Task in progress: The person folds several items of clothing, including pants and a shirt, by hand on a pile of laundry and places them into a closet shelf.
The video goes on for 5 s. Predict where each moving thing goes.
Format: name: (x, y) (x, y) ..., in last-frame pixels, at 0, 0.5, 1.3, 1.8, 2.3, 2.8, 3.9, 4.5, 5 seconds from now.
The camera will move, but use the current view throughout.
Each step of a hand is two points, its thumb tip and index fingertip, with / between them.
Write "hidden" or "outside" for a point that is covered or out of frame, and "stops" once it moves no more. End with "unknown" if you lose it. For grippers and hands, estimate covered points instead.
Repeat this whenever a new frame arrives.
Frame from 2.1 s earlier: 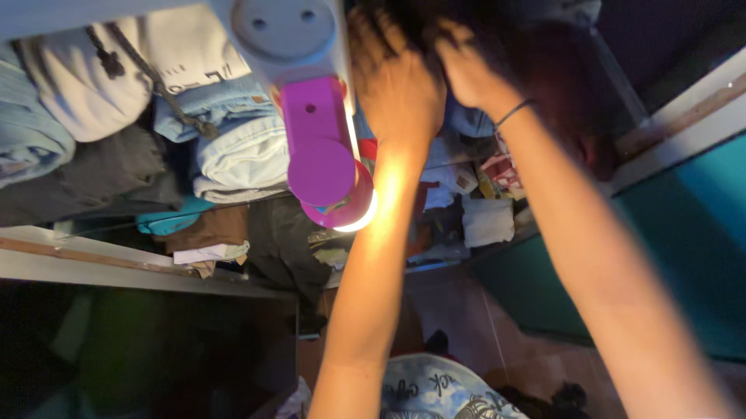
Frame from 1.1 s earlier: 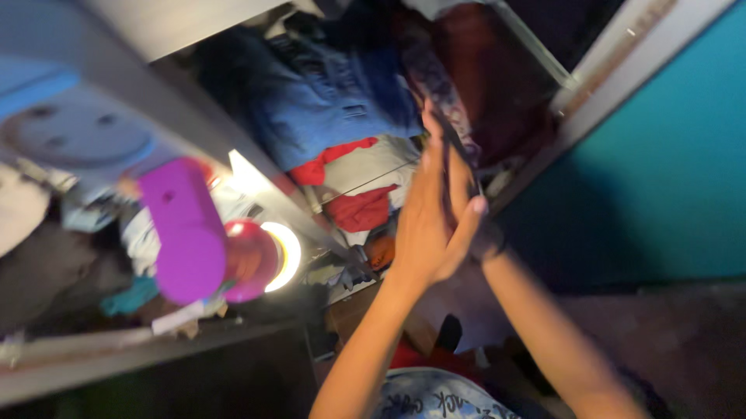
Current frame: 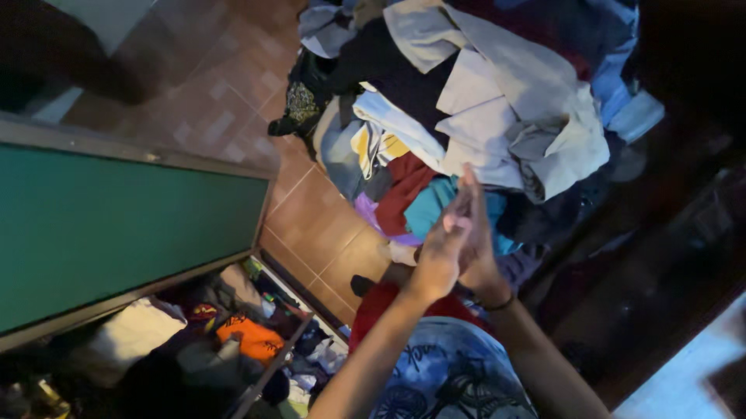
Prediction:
beige elastic-waist pants: (527, 91) (527, 91) (481, 175) (280, 277) (311, 275) (331, 275) (344, 275) (291, 294) (325, 318)
left hand: (463, 222)/(467, 192) (527, 199)/(498, 160) (397, 230)/(400, 161) (218, 342)/(215, 326) (298, 380)/(273, 359) (300, 366)/(262, 337) (280, 357)/(263, 328) (321, 377)/(305, 346) (281, 407)/(231, 352)
right hand: (446, 222)/(467, 172) (513, 166)/(576, 111) (537, 209)/(541, 180) (290, 254)/(269, 257) (338, 270)/(320, 280) (343, 257)/(325, 266) (342, 251)/(335, 256) (333, 281)/(312, 274) (354, 322)/(322, 296)

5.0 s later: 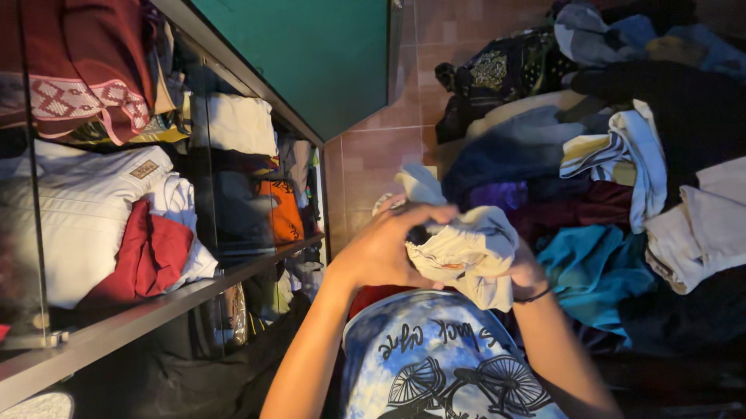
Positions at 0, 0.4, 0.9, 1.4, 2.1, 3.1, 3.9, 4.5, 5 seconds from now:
beige elastic-waist pants: (464, 247) (477, 230) (437, 225) (470, 271) (466, 198) (438, 234) (400, 137) (436, 175) (467, 180)
left hand: (434, 285)/(446, 207) (444, 261)/(450, 238) (433, 274)/(441, 265) (393, 291)/(399, 257) (383, 261)/(362, 219) (329, 232)/(326, 229) (417, 163)/(400, 163) (424, 203)/(425, 185) (402, 188)/(394, 182)
right hand: (486, 270)/(470, 228) (516, 256)/(510, 201) (468, 276)/(482, 216) (503, 297)/(526, 267) (534, 202)/(544, 194) (557, 271)/(551, 211) (430, 170)/(417, 159) (445, 194)/(445, 177) (502, 164)/(507, 151)

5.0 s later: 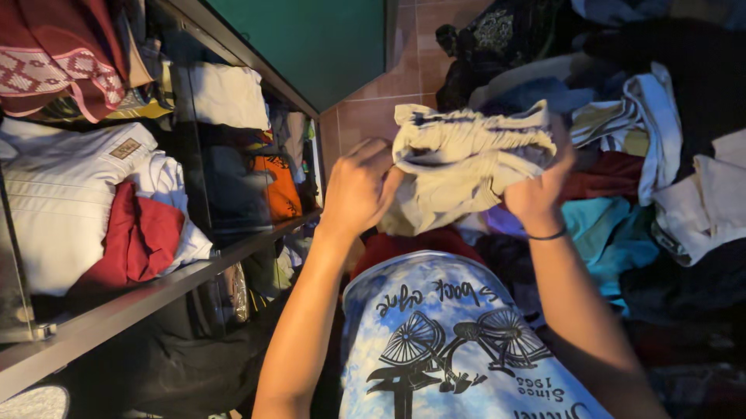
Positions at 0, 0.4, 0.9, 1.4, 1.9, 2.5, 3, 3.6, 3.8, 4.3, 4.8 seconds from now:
beige elastic-waist pants: (466, 161) (452, 180) (432, 144) (490, 159) (467, 172) (447, 226) (476, 203) (426, 284) (426, 293) (428, 287) (422, 292)
left hand: (398, 170)/(390, 163) (379, 178)/(372, 142) (327, 156)/(323, 124) (448, 222)/(446, 204) (436, 186)/(419, 173) (377, 213)/(382, 195) (407, 212)/(411, 188) (409, 204)/(411, 183) (435, 254)/(436, 243) (440, 260)/(456, 256) (436, 220)/(443, 216)
right hand: (504, 143)/(509, 128) (488, 175)/(492, 155) (503, 148)/(510, 119) (543, 138)/(550, 106) (459, 229)/(477, 196) (473, 233)/(476, 214) (494, 214)/(512, 191) (488, 344)/(491, 322) (484, 330)/(492, 315) (495, 310)/(494, 317) (488, 336)/(492, 335)

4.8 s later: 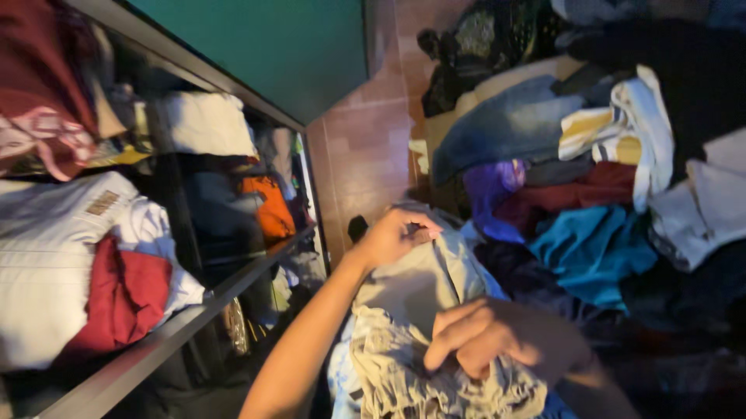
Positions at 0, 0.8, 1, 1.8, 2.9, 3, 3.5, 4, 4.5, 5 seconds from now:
beige elastic-waist pants: (425, 320) (434, 340) (439, 337) (446, 336) (456, 295) (464, 295) (442, 305) (426, 295) (410, 283) (370, 289)
left hand: (435, 236)/(441, 232) (424, 270)/(435, 269) (430, 243)/(439, 242) (446, 275)/(448, 263) (459, 291)/(473, 274) (457, 294)/(471, 277) (456, 298)/(468, 276) (395, 322)/(399, 291) (419, 277)/(408, 238) (367, 341)/(373, 288)
right hand: (499, 382)/(502, 372) (508, 410)/(509, 387) (515, 402)/(517, 391) (524, 416)/(523, 398) (469, 266)/(480, 261) (472, 260)/(492, 257) (402, 286)/(409, 274) (385, 261)/(397, 229) (379, 245)/(381, 237) (410, 343)/(386, 282)

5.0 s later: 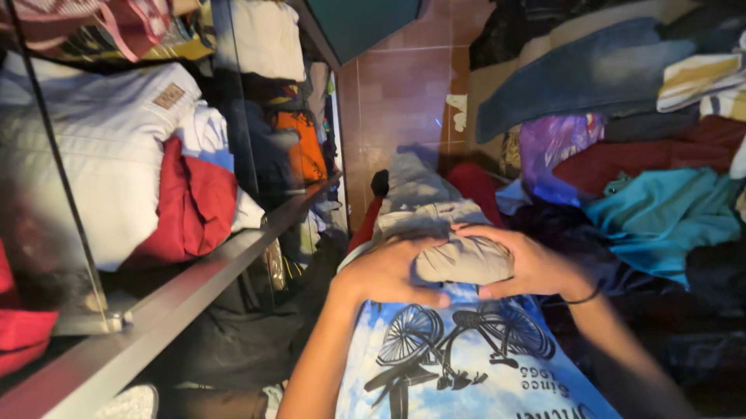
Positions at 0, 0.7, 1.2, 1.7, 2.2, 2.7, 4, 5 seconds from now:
beige elastic-waist pants: (441, 239) (482, 235) (546, 274) (508, 250) (496, 201) (479, 229) (549, 219) (524, 247)
left hand: (440, 290)/(441, 238) (460, 276)/(486, 251) (494, 333)/(511, 305) (456, 275)/(462, 250) (437, 197)/(438, 186) (436, 228)/(403, 178) (505, 260)/(512, 213) (476, 243)/(438, 205)
right hand: (482, 298)/(457, 233) (541, 270)/(504, 237) (630, 321)/(574, 279) (564, 303)/(540, 261) (527, 247)/(530, 199) (510, 228)/(525, 191) (597, 261)/(574, 214) (547, 251)/(530, 216)

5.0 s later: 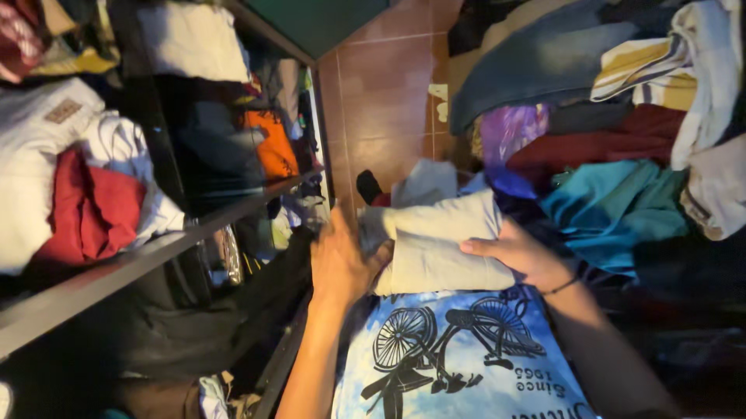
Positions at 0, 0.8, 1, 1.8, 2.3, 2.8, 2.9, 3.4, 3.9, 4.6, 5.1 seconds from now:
beige elastic-waist pants: (441, 242) (426, 239) (437, 227) (485, 215) (473, 143) (421, 212) (409, 210) (416, 231) (454, 182) (419, 157) (275, 189)
left hand: (389, 239)/(353, 202) (438, 239)/(421, 209) (440, 261)/(427, 194) (452, 207)/(444, 205) (427, 173)/(375, 113) (380, 233)/(378, 205) (372, 223)/(374, 205) (368, 214)/(372, 215) (446, 177)/(398, 156) (406, 157)/(381, 128) (237, 199)/(215, 168)
right hand: (465, 246)/(455, 210) (428, 225)/(428, 197) (441, 234)/(439, 206) (549, 262)/(504, 197) (509, 174)/(507, 141) (465, 214)/(460, 190) (445, 206)/(446, 189) (401, 220)/(411, 196) (440, 163)/(427, 173) (453, 168)/(417, 136) (341, 232)/(299, 166)

